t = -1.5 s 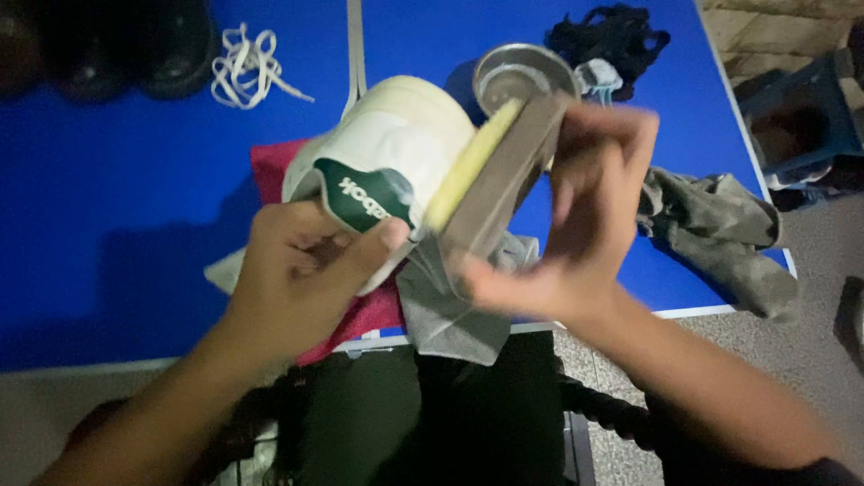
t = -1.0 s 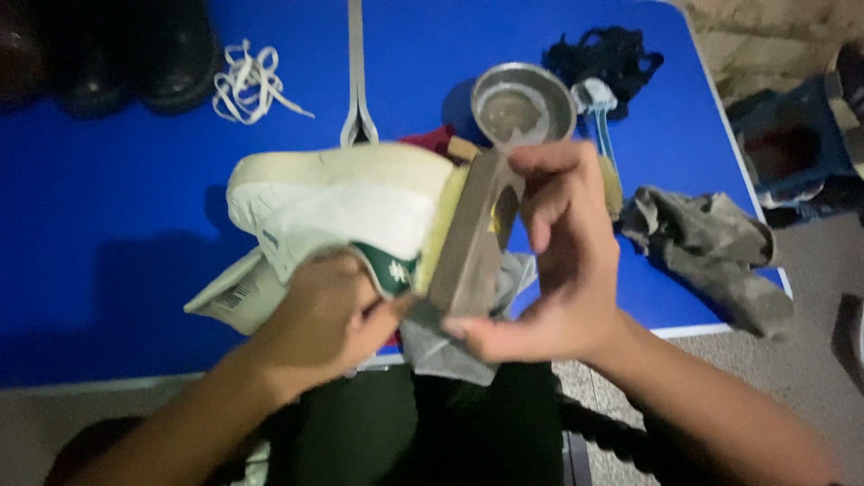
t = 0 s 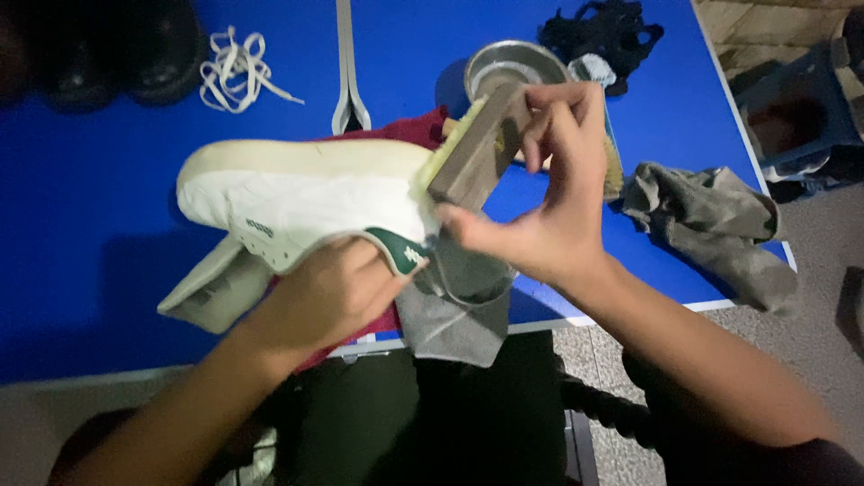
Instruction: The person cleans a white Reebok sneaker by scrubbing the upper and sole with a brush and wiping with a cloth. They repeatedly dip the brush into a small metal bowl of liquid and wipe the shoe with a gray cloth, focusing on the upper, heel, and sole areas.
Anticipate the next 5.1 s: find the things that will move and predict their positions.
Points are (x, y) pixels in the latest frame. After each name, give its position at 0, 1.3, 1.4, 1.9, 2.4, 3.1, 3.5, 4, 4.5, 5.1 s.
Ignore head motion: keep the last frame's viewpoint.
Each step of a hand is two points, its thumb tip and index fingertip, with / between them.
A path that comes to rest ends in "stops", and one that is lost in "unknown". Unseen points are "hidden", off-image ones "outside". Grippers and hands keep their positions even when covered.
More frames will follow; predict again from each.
white Reebok sneaker: (308, 205) (294, 202) (293, 198) (295, 193) (308, 189) (356, 172) (352, 174) (395, 255) (371, 235) (378, 261)
wooden block brush with yellow bristles: (475, 149) (448, 190) (448, 190) (445, 214) (464, 153) (472, 172) (510, 149) (503, 159) (393, 269) (405, 193)
left hand: (415, 271)/(397, 277) (386, 282)/(386, 291) (389, 265)/(378, 281) (382, 282)/(354, 291) (395, 247)/(389, 249) (371, 227)/(351, 271) (272, 204)/(333, 243) (337, 177)/(402, 169) (316, 168)/(403, 145) (272, 183)/(383, 163)
right hand: (449, 209)/(536, 174) (445, 245)/(513, 189) (443, 252)/(505, 192) (453, 294)/(511, 215) (447, 214)/(519, 173) (454, 251)/(516, 122) (472, 232)/(574, 182) (465, 238)/(566, 188) (378, 347)/(445, 287) (405, 260)/(461, 210)

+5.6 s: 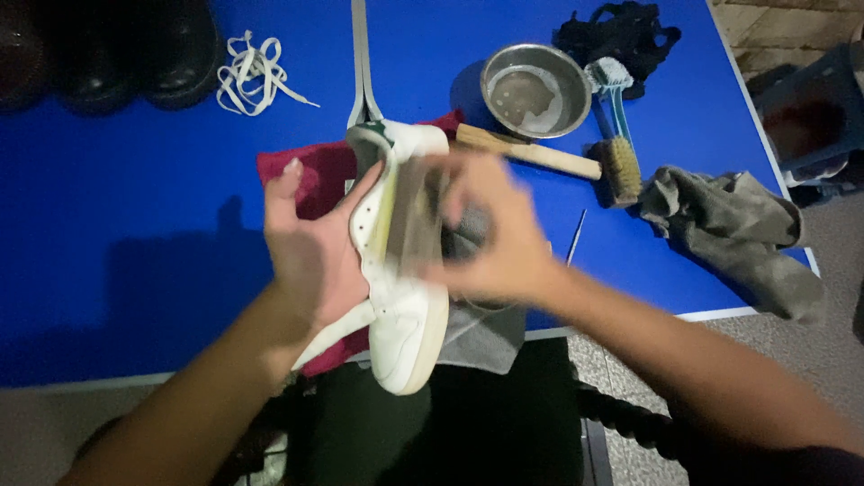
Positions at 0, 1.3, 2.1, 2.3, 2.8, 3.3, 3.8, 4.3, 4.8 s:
white Reebok sneaker: (394, 270) (384, 258) (383, 253) (399, 263) (408, 269) (395, 261) (398, 262) (399, 248) (400, 257)
wooden block brush with yellow bristles: (409, 219) (420, 274) (417, 250) (439, 191) (445, 215) (419, 288) (423, 303) (416, 310) (421, 313)
left hand: (296, 167)/(403, 149) (340, 186)/(397, 183) (322, 189)/(421, 176) (330, 185)/(413, 172) (378, 336)/(415, 299) (403, 328)/(412, 281) (398, 336)/(411, 291) (384, 304)/(430, 286) (391, 259)/(442, 296)
right hand: (414, 272)/(454, 225) (422, 340)/(458, 270) (422, 311)/(436, 259) (427, 237)/(460, 202) (435, 256)/(470, 213) (421, 346)/(447, 277) (430, 365)/(447, 297) (418, 365)/(431, 308) (417, 371)/(442, 313)

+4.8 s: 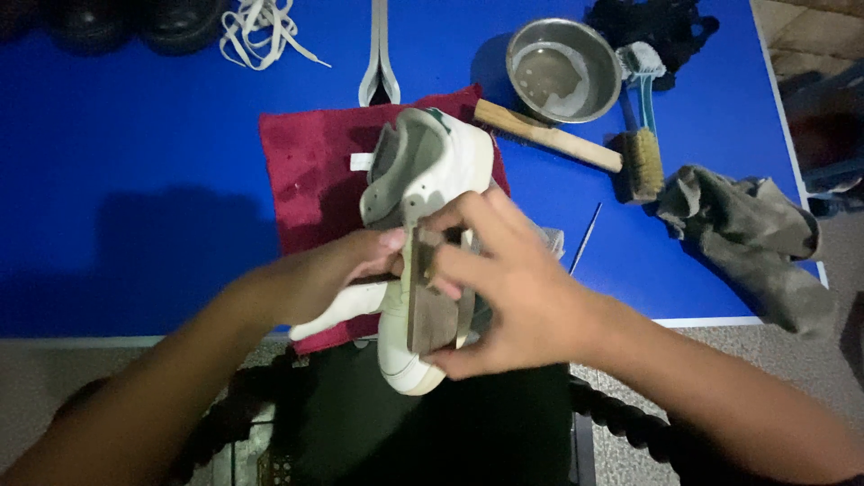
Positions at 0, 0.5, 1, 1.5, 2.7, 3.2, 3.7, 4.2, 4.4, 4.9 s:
white Reebok sneaker: (412, 232) (411, 241) (412, 249) (412, 243) (413, 251) (419, 253) (412, 247) (410, 249) (416, 252) (403, 250)
wooden block brush with yellow bristles: (432, 294) (441, 288) (455, 209) (484, 148) (456, 158) (450, 141) (480, 128) (465, 124) (465, 122) (450, 140)
left hand: (403, 234)/(452, 277) (373, 199)/(446, 250) (364, 199)/(418, 212) (367, 193)/(407, 202) (383, 222)/(421, 209) (390, 225)/(393, 192) (367, 199)/(415, 191) (380, 214)/(397, 198) (388, 223)/(392, 205) (360, 213)/(392, 199)
right hand: (423, 355)/(456, 296) (450, 363)/(471, 281) (470, 273)/(490, 220) (455, 194)/(512, 168) (441, 207)/(490, 170) (420, 185)/(492, 154) (458, 165)/(522, 146) (447, 163)/(496, 110) (460, 150)/(495, 101) (444, 190)/(482, 134)

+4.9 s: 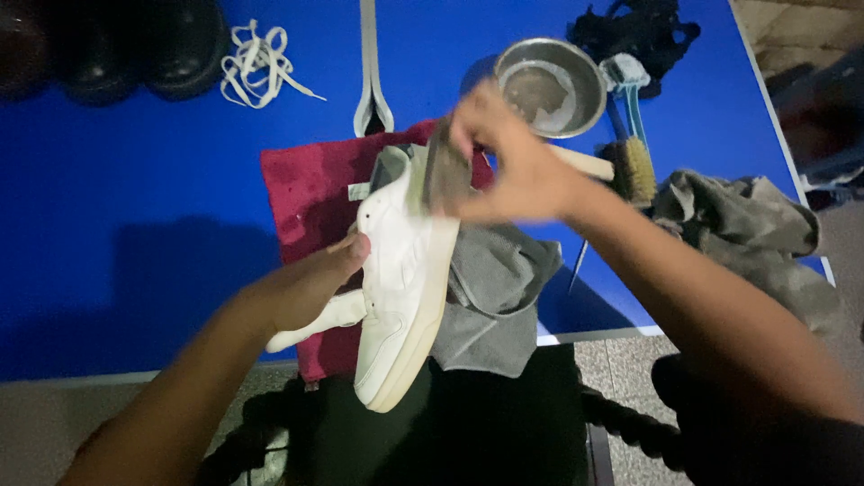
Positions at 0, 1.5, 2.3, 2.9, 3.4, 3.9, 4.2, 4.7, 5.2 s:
white Reebok sneaker: (402, 274) (407, 275) (406, 276) (397, 291) (395, 293) (405, 275) (401, 282) (411, 276) (420, 289)
wooden block brush with yellow bristles: (440, 169) (465, 213) (460, 195) (422, 227) (414, 249) (415, 308) (432, 240) (440, 249) (417, 260)
left hand: (358, 241)/(391, 224) (398, 240)/(407, 238) (378, 239)/(400, 218) (382, 237)/(414, 256) (375, 217)/(427, 200) (365, 206)/(453, 217) (337, 195)/(437, 199) (335, 196)/(440, 196) (362, 220)/(445, 238)
right hand: (438, 216)/(471, 162) (468, 265)/(491, 218) (439, 239)/(481, 197) (403, 271)/(433, 233) (386, 313)/(422, 262) (404, 367)/(402, 304) (426, 298)/(443, 241) (440, 307)/(477, 253) (407, 325)/(451, 263)

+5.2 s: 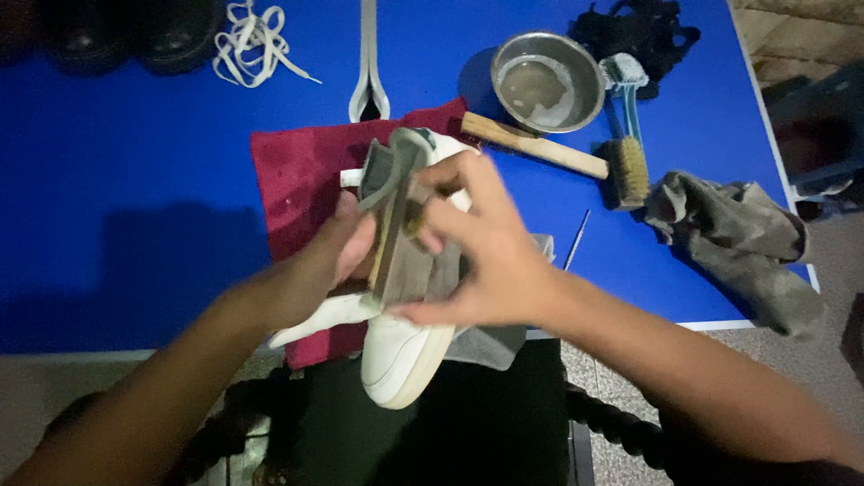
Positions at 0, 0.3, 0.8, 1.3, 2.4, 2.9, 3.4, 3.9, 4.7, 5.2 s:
white Reebok sneaker: (408, 277) (406, 278) (404, 270) (420, 268) (394, 277) (380, 275) (395, 245) (394, 252) (408, 272) (386, 265)
wooden block brush with yellow bristles: (405, 246) (421, 202) (440, 215) (474, 138) (440, 182) (411, 261) (373, 346) (385, 372) (519, 185) (537, 191)
gray microfiber cloth: (486, 337) (486, 337) (486, 337) (486, 337) (486, 337) (486, 337) (486, 337) (486, 337) (486, 337) (491, 296)
left hand: (350, 203)/(436, 227) (348, 202)/(441, 197) (346, 195)/(422, 191) (364, 204)/(413, 198) (323, 186)/(408, 211) (327, 198)/(404, 190) (360, 202)/(412, 258) (361, 198)/(423, 202) (332, 177)/(418, 205) (303, 156)/(403, 189)
right hand: (393, 312)/(440, 250) (402, 258)/(453, 210) (440, 275)/(480, 220) (459, 170)/(511, 126) (439, 238)/(478, 187) (411, 322)/(443, 272) (362, 417)/(399, 356) (381, 441)/(427, 384) (515, 225)/(538, 188) (493, 292)/(493, 254)

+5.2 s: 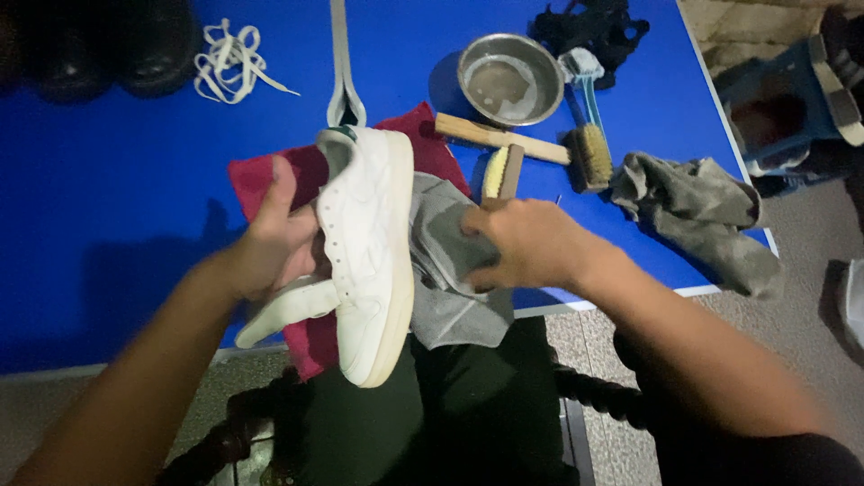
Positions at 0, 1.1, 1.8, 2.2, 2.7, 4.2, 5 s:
white Reebok sneaker: (367, 254) (362, 265) (331, 294) (366, 283) (382, 289) (388, 191) (395, 195)
gray microfiber cloth: (456, 263) (383, 186) (385, 189) (547, 178) hidden (551, 200) (511, 214)
left hand: (282, 156)/(380, 185) (318, 252)/(403, 174) (77, 195)/(337, 89) (116, 180)/(370, 101) (329, 148)/(292, 30) unknown
right hand: (470, 273)/(469, 239) (448, 173)/(404, 139) (456, 249)/(407, 225) (637, 119)/(633, 92) (493, 279)/(479, 249) (638, 205)/(630, 167) (589, 182)/(566, 163)

